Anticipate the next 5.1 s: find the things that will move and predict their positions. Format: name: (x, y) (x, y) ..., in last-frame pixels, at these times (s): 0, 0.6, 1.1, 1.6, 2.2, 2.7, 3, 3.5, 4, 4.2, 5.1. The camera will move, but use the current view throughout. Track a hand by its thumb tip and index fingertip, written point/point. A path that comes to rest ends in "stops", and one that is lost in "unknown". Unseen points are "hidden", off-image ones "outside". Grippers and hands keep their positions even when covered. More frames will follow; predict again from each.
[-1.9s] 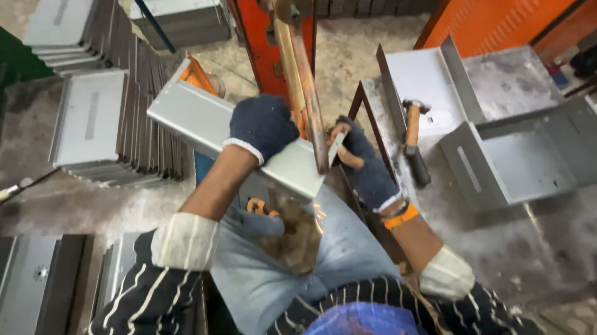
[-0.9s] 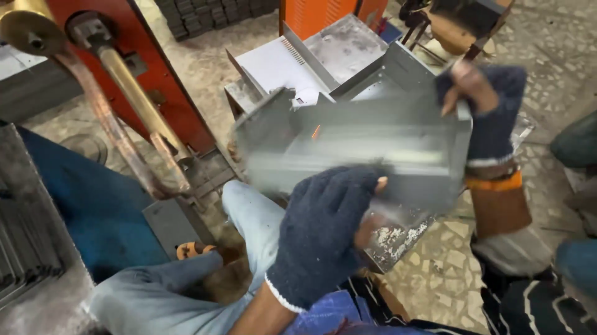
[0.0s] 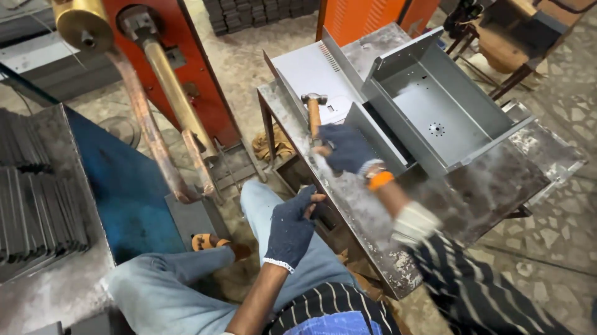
flat file with black handle: (312, 140) (304, 120) (215, 204) (202, 211) (191, 206) (185, 196) (191, 197) (203, 204) (300, 133) (300, 129) (309, 178)
left hand: (314, 204)/(318, 191) (172, 203)/(182, 206) (160, 144)/(177, 135) (152, 138)/(166, 132) (141, 121)/(162, 117) (144, 118)/(159, 110) (149, 121)/(161, 118) (160, 126)/(177, 116) (215, 199)/(227, 203) (221, 195)/(232, 199) outside
right hand: (314, 152)/(317, 143) (309, 146)/(312, 146) (252, 274)/(244, 229) (219, 237)/(207, 239) (194, 217)/(193, 237) (195, 221)/(195, 238) (201, 214)/(200, 234) (217, 223)/(216, 241) (304, 148)/(305, 155) (307, 138)/(312, 132) outside

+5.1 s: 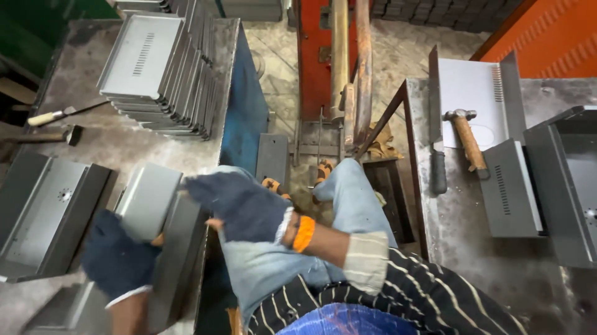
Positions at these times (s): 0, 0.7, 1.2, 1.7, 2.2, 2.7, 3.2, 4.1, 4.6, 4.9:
grey folded metal chassis with holes: (135, 233) (391, 57) (440, 133) (413, 119) (417, 121) (418, 121) (420, 123) (411, 118) (414, 115) (412, 122)
grey vented metal end plate: (143, 55) (143, 55) (143, 55) (150, 50) (231, 113) (314, 154) (320, 156) (321, 155) (319, 148) (322, 162)
left hand: (161, 235)/(111, 216) (328, 184)/(336, 178) (381, 193)/(383, 188) (186, 62)/(161, 44) (238, 124)/(249, 118) (312, 162)/(332, 157) (306, 158)/(322, 183) (313, 149)/(340, 147) (309, 150)/(333, 163) (308, 162)/(329, 180)
right hand: (212, 222)/(181, 185) (390, 178)/(386, 156) (394, 196)/(387, 184) (367, 208)/(368, 181) (371, 203)/(369, 181) (377, 210)/(370, 182) (374, 198)/(373, 179) (372, 206)/(372, 179) (384, 181)/(378, 169) (376, 204)/(377, 182)

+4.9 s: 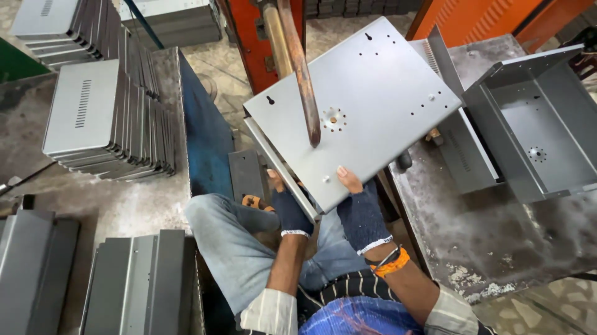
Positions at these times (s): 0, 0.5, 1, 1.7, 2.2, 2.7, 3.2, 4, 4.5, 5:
grey folded metal chassis with holes: (353, 112) (351, 100) (350, 73) (351, 64) (347, 67) (343, 89) (351, 73) (351, 58) (347, 65) (326, 72)
grey vented metal end plate: (282, 169) (281, 152) (284, 119) (281, 103) (275, 113) (339, 159) (352, 149) (364, 131) (369, 135) (339, 152)
left hand: (268, 172)/(293, 184) (273, 155)/(294, 143) (327, 175)/(273, 129) (318, 163)/(273, 114) (323, 168)/(269, 125) (271, 144)/(271, 115) (287, 143)/(294, 136) (302, 138)/(301, 122) (313, 155)/(293, 129) (275, 162)/(269, 151)
right hand: (343, 195)/(339, 175) (342, 182)/(337, 164) (344, 132)/(338, 129) (334, 120)/(336, 118) (338, 126)/(336, 124) (396, 125)/(381, 117) (408, 117)/(409, 91) (414, 90)/(394, 90) (410, 86)/(386, 86) (393, 107)/(383, 105)

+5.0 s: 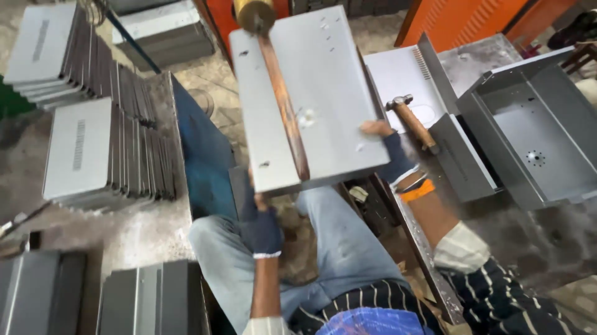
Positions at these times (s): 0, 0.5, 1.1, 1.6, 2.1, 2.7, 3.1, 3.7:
grey folded metal chassis with holes: (306, 100) (287, 109) (265, 112) (325, 171) (358, 131) (370, 129) (371, 129) (367, 133)
grey vented metal end plate: (322, 182) (305, 186) (273, 193) (284, 199) (294, 176) (299, 181) (300, 186) (293, 180)
left hand: (264, 192)/(259, 180) (235, 204)/(247, 205) (215, 208)/(226, 195) (282, 173)/(260, 166) (302, 178)/(276, 142) (308, 185)/(284, 151) (305, 190)/(285, 157) (263, 170)/(281, 142)
right hand: (375, 127)/(366, 126) (350, 128)/(329, 130) (321, 139)/(316, 136) (356, 158)/(378, 124) (315, 114)/(335, 129) (321, 124)/(340, 130) (321, 133)/(339, 136) (318, 124)/(337, 131)

